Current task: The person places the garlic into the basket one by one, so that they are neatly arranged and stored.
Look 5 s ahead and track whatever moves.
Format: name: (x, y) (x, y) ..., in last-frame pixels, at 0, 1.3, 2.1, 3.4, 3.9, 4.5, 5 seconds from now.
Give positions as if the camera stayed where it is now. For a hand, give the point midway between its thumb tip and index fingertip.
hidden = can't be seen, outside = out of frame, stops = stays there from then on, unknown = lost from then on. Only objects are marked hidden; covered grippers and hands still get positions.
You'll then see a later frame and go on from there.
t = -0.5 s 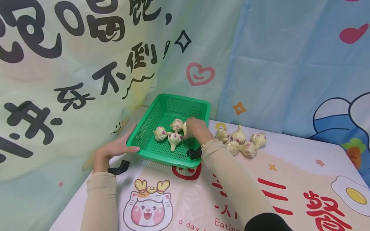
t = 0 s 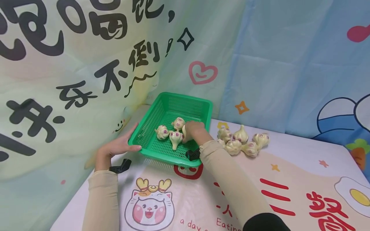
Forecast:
right hand: (190, 137) (209, 122) (216, 147) (213, 154) (217, 157) (212, 160) (213, 159)

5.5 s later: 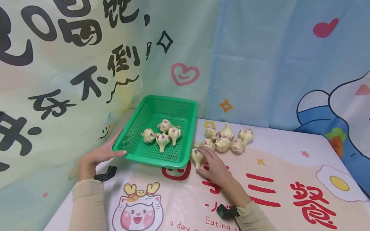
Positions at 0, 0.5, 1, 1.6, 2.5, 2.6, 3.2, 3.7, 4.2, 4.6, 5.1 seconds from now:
white garlic bulb with purple marks: (197, 156) (199, 152) (201, 149) (202, 147) (197, 139) (194, 138) (181, 133) (174, 131) (171, 129) (170, 129) (166, 128)
right hand: (201, 158) (203, 154) (206, 151) (207, 148) (202, 141) (199, 140) (185, 135) (178, 131) (175, 127) (174, 126) (171, 125)

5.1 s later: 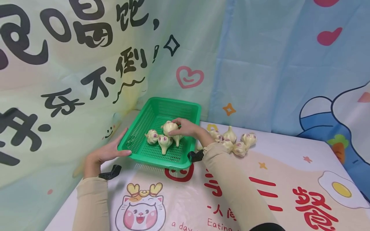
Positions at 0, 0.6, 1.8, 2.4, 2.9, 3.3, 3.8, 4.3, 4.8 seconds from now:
white garlic bulb with purple marks: (170, 129) (169, 132) (169, 137) (169, 137) (170, 139) stops
right hand: (175, 127) (172, 132) (172, 136) (172, 137) (171, 136) (169, 128) (181, 128) (216, 133) (246, 136)

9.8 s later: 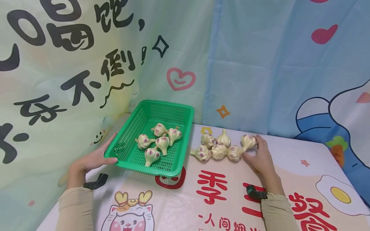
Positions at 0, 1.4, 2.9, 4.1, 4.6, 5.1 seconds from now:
white garlic bulb with purple marks: (249, 142) (248, 134) (233, 131) (216, 136) (210, 138) (203, 142)
right hand: (251, 143) (250, 136) (236, 134) (220, 140) (215, 142) (208, 145)

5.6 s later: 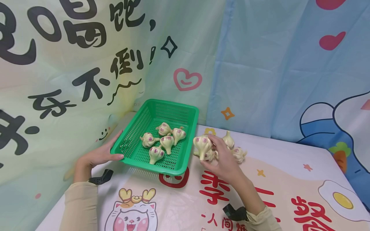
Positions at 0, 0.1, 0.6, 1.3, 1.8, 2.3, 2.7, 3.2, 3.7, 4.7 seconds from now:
white garlic bulb with purple marks: (202, 145) (201, 146) (196, 149) (187, 147) (182, 143) (178, 137) (176, 134) (175, 130) (174, 132) (171, 133)
right hand: (208, 148) (207, 148) (202, 152) (192, 149) (187, 144) (183, 139) (181, 134) (181, 128) (179, 130) (177, 132)

